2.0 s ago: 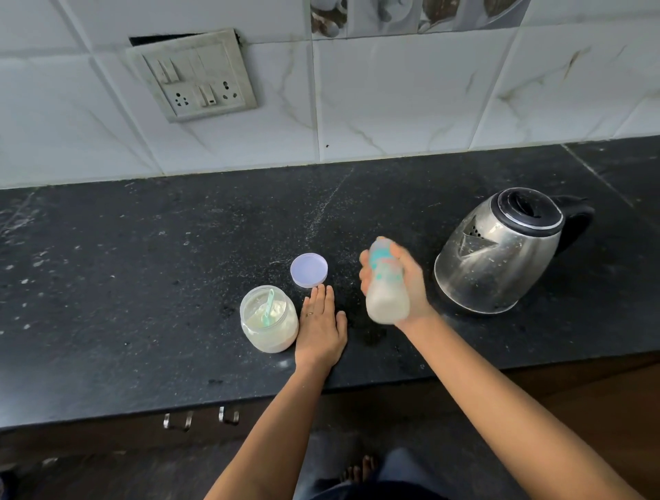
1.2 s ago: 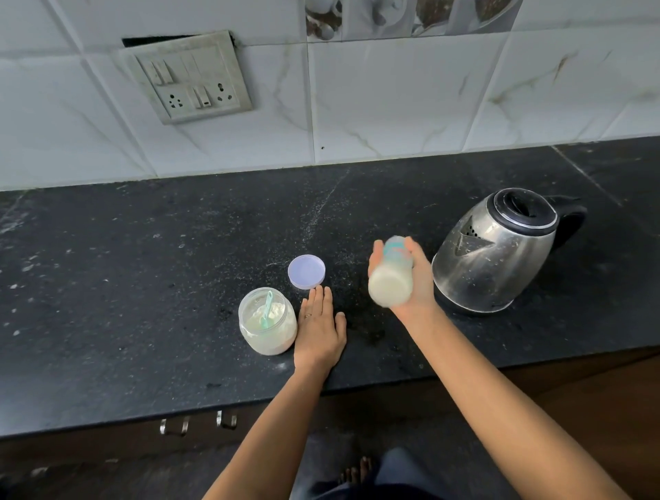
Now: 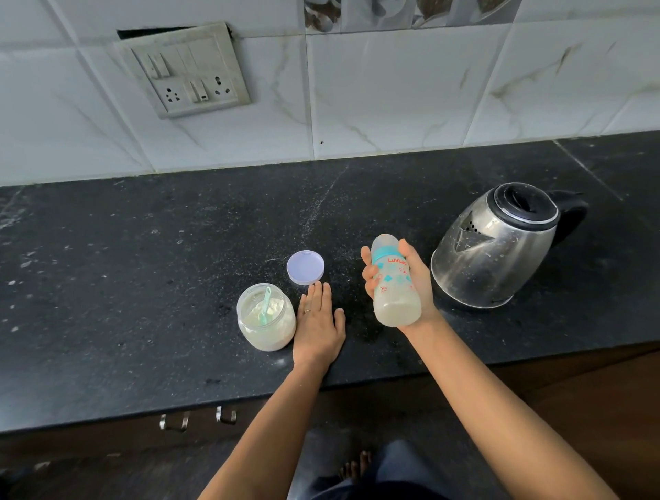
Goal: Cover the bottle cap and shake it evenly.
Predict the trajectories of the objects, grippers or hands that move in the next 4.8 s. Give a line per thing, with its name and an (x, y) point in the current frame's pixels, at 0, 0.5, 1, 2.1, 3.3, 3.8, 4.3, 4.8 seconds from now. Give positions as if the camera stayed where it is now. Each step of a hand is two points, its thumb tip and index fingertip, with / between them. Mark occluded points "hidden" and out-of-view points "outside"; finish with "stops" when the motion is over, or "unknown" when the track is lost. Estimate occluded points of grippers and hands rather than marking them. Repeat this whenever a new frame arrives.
baby bottle with teal collar: (394, 282) (390, 274) (400, 272) (397, 273) (387, 294) (385, 275) stops
right hand: (396, 242)/(366, 247) (399, 237)/(371, 232) (402, 235)/(372, 245) (399, 241)/(367, 246) (388, 265)/(359, 268) (390, 251)/(361, 245) (400, 241)/(376, 241) (397, 252)/(372, 241)

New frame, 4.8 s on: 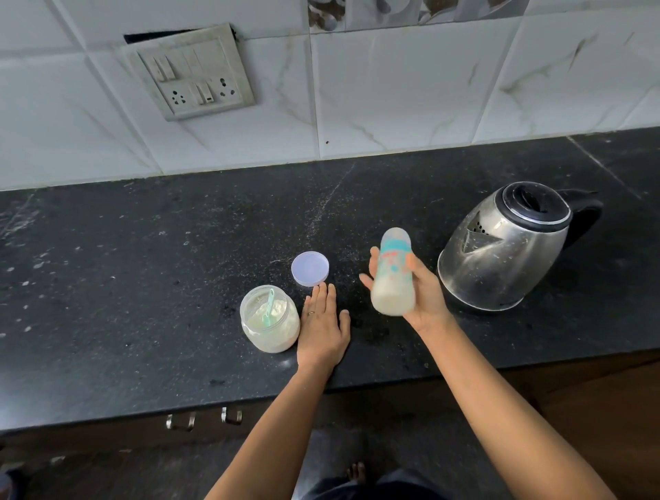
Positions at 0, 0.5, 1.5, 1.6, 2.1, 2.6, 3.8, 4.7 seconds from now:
baby bottle with teal collar: (393, 273) (391, 282) (406, 283) (398, 278) (400, 293) (398, 275) (393, 274) (385, 271)
right hand: (401, 254)/(376, 242) (392, 259)/(374, 251) (409, 257)/(383, 250) (403, 255)/(384, 245) (396, 267)/(372, 261) (406, 247)/(379, 242) (397, 251)/(375, 245) (396, 237)/(363, 243)

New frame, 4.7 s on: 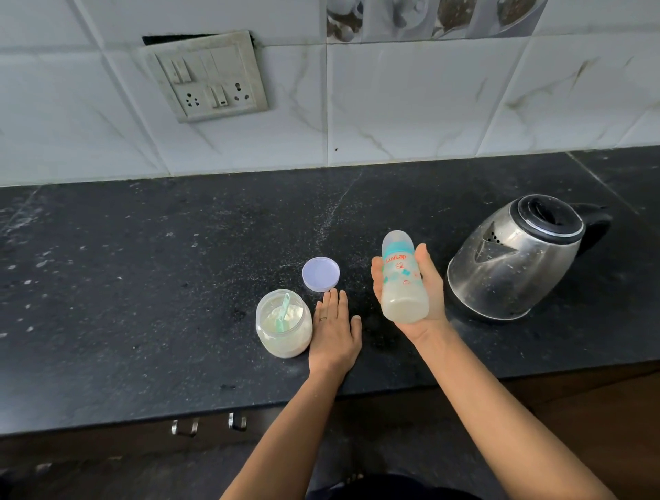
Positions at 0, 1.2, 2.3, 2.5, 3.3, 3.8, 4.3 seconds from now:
baby bottle with teal collar: (402, 278) (415, 291) (414, 290) (418, 296) (416, 291) (405, 275) (425, 280)
right hand: (415, 245)/(380, 250) (414, 259)/(384, 255) (414, 258)/(380, 258) (415, 262)/(383, 262) (419, 257)/(385, 257) (422, 245)/(386, 248) (426, 244)/(385, 246)

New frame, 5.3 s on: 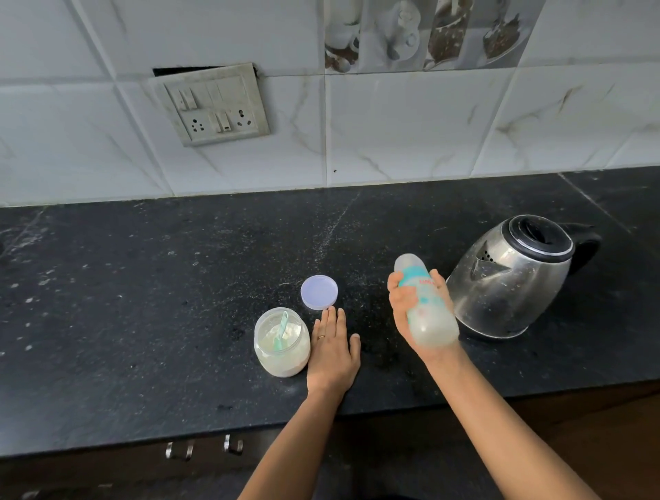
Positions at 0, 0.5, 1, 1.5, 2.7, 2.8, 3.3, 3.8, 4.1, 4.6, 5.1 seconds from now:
baby bottle with teal collar: (425, 302) (402, 302) (408, 317) (412, 295) (415, 302) (413, 293) (423, 314) (413, 332) (417, 321) (419, 313) (411, 310)
right hand: (422, 269)/(391, 274) (417, 274)/(382, 277) (413, 283)/(383, 287) (424, 269)/(397, 266) (424, 286)/(391, 273) (427, 277)/(395, 275) (423, 294)/(389, 282) (413, 312)/(374, 299) (419, 301)/(382, 289) (418, 294)/(398, 273) (419, 295)/(392, 283)

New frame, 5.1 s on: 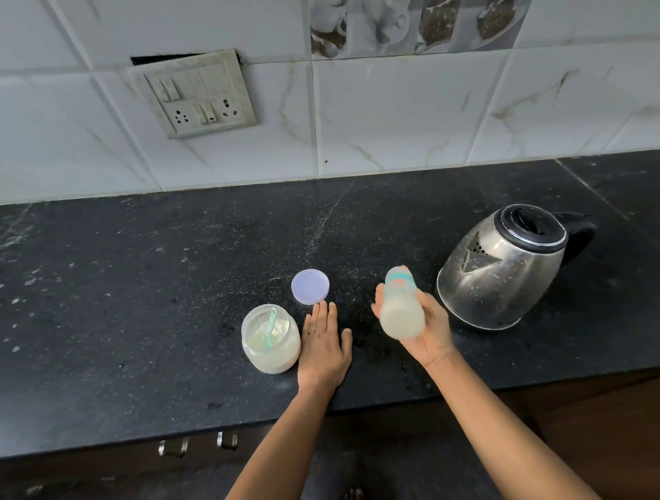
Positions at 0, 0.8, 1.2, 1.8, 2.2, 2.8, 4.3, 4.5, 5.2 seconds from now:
baby bottle with teal collar: (401, 305) (416, 309) (412, 315) (402, 309) (407, 323) (401, 314) (403, 292) (408, 310) (414, 287)
right hand: (408, 290)/(383, 277) (426, 286)/(389, 283) (419, 295)/(386, 287) (415, 292)/(381, 286) (410, 300)/(376, 286) (401, 293)/(368, 281) (413, 269)/(383, 262) (410, 287)/(373, 277) (424, 265)/(394, 259)

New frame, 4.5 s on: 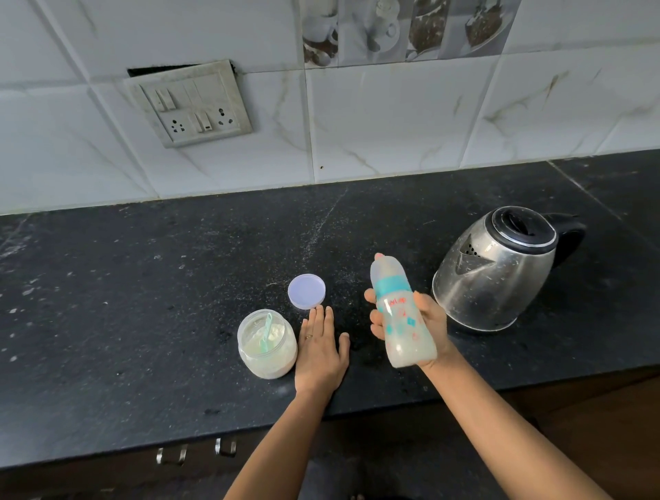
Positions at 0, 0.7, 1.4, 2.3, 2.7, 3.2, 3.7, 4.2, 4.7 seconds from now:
baby bottle with teal collar: (401, 312) (407, 289) (398, 302) (395, 299) (376, 288) (377, 292) (406, 297) (400, 311) (393, 293)
right hand: (402, 289)/(367, 280) (417, 268)/(387, 262) (397, 282)/(368, 267) (403, 283)/(368, 269) (390, 266)/(368, 269) (392, 270)/(371, 274) (411, 268)/(381, 261) (405, 288)/(368, 280) (406, 271)/(370, 265)

